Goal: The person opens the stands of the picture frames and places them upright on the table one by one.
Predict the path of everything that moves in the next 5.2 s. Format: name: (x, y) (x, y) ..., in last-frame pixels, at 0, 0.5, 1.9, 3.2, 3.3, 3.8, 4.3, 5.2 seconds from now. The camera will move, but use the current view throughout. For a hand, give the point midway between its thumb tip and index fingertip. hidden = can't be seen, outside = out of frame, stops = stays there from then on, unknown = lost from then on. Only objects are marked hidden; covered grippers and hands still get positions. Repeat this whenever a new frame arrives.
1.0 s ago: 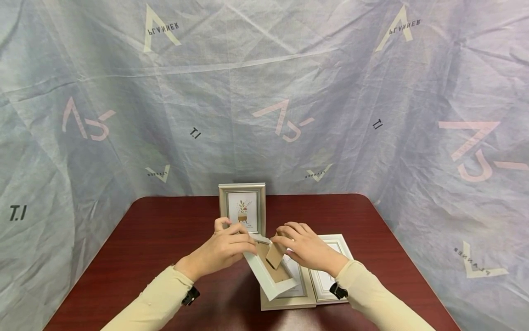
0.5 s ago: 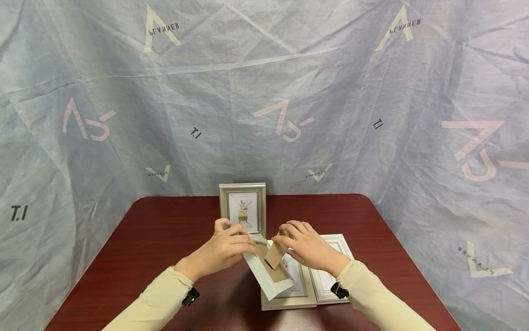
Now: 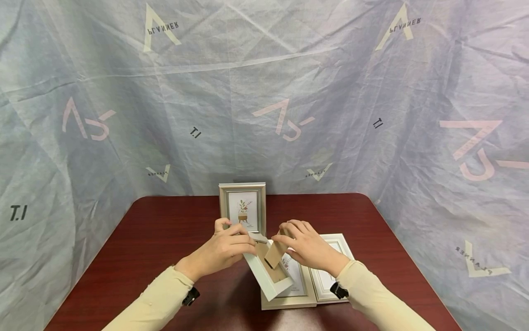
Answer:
pale green picture frame: (265, 264) (267, 265) (259, 266) (253, 262) (252, 262) (246, 261) (243, 260) (242, 262)
left hand: (250, 252) (252, 252) (249, 251) (247, 249) (246, 248) (242, 241) (239, 237) (239, 235)
right hand: (281, 246) (281, 248) (290, 240) (298, 237) (298, 237) (297, 238) (294, 240) (274, 257)

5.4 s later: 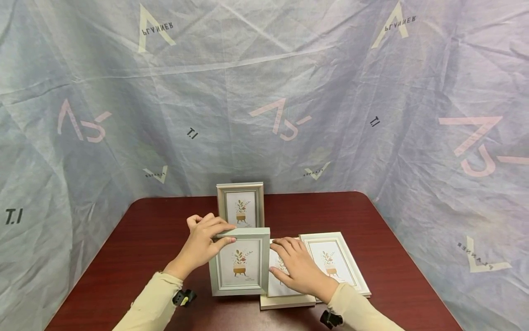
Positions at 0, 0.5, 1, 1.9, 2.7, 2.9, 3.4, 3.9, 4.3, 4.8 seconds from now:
pale green picture frame: (240, 262) (237, 261) (230, 257) (211, 251) (201, 252) stops
left hand: (236, 236) (233, 234) (226, 228) (207, 224) (196, 224) stops
right hand: (271, 258) (265, 256) (258, 251) (238, 246) (227, 246) stops

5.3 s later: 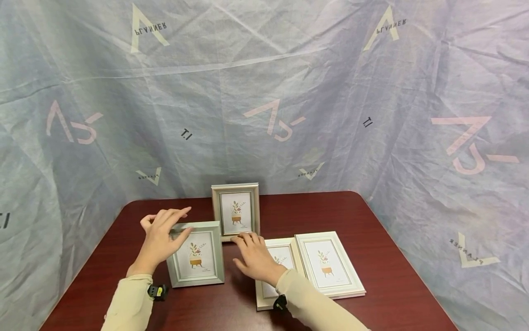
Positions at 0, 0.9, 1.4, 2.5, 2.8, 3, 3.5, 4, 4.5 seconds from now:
left hand: (191, 219) (226, 224) (246, 234) (267, 245) stops
right hand: (233, 250) (260, 248) (278, 245) (296, 240) (298, 238) (298, 237) (297, 236) (295, 238) (294, 239)

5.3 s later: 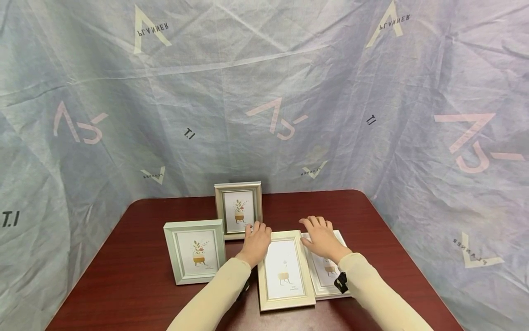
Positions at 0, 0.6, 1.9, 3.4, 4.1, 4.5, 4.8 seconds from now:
cream picture frame with gold trim: (284, 268) (283, 268) (282, 272) (277, 256) (280, 257) (283, 256) (285, 255)
left hand: (270, 239) (268, 234) (276, 239) (279, 244) (271, 242) (265, 240) (264, 242)
right hand: (301, 230) (305, 230) (318, 233) (313, 236) stops

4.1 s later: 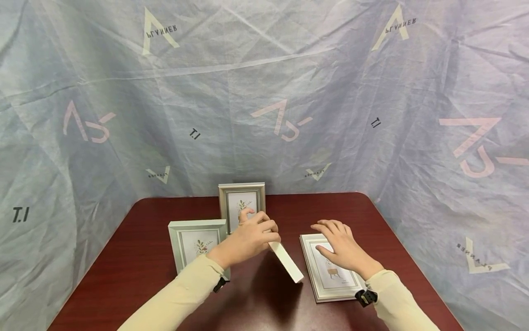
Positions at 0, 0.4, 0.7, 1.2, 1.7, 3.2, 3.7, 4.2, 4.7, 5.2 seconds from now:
right hand: (316, 238) (315, 238) (314, 239) (311, 241) (302, 249) (294, 248) (297, 247) (302, 246) (305, 243) (305, 243)

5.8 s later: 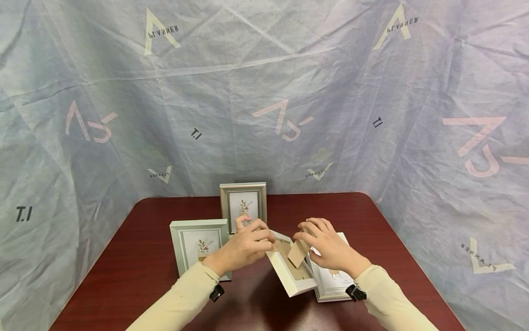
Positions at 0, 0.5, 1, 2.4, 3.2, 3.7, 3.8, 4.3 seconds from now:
cream picture frame with gold trim: (289, 263) (287, 264) (284, 266) (275, 257) (272, 252) stops
left hand: (274, 253) (271, 251) (275, 249) (271, 232) (270, 225) stops
right hand: (304, 244) (310, 239) (319, 233) (332, 229) (318, 240) (305, 248) (304, 249) (300, 250)

